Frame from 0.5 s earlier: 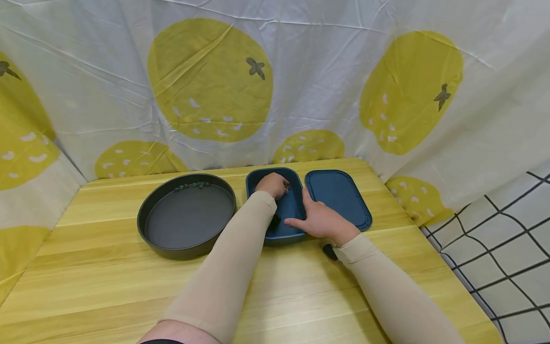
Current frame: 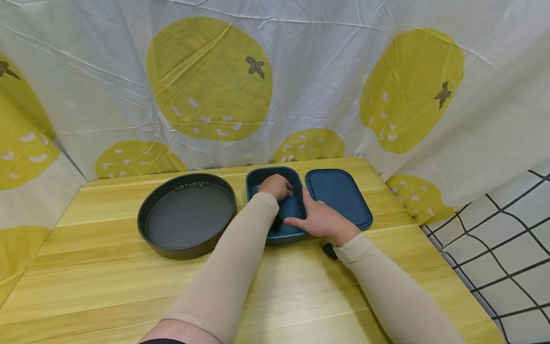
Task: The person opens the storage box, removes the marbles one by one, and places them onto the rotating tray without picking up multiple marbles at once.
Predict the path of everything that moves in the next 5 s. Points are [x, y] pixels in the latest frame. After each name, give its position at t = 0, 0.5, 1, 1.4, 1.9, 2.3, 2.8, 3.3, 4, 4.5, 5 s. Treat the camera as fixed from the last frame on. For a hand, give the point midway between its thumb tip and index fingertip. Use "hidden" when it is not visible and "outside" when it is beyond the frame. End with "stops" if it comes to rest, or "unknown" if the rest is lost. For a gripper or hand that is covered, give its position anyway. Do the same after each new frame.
left hand: [298, 193] [299, 193] [295, 183] [279, 169] [224, 170] [204, 181] [200, 185] [218, 175] [278, 171] [288, 179] [287, 182]

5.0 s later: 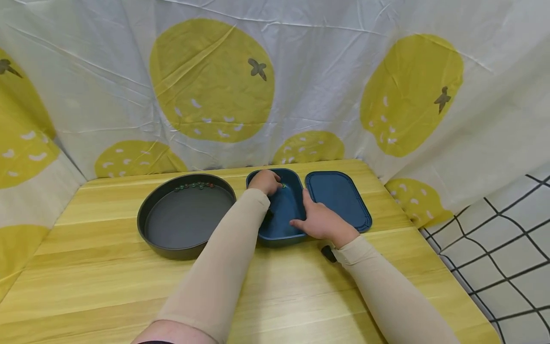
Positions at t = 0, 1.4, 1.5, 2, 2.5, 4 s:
green glass marble: [284, 185] [288, 191] [288, 191] [288, 191] hidden [179, 190]
left hand: [288, 183] [297, 192] [297, 192] [297, 192] [300, 185] [188, 191]

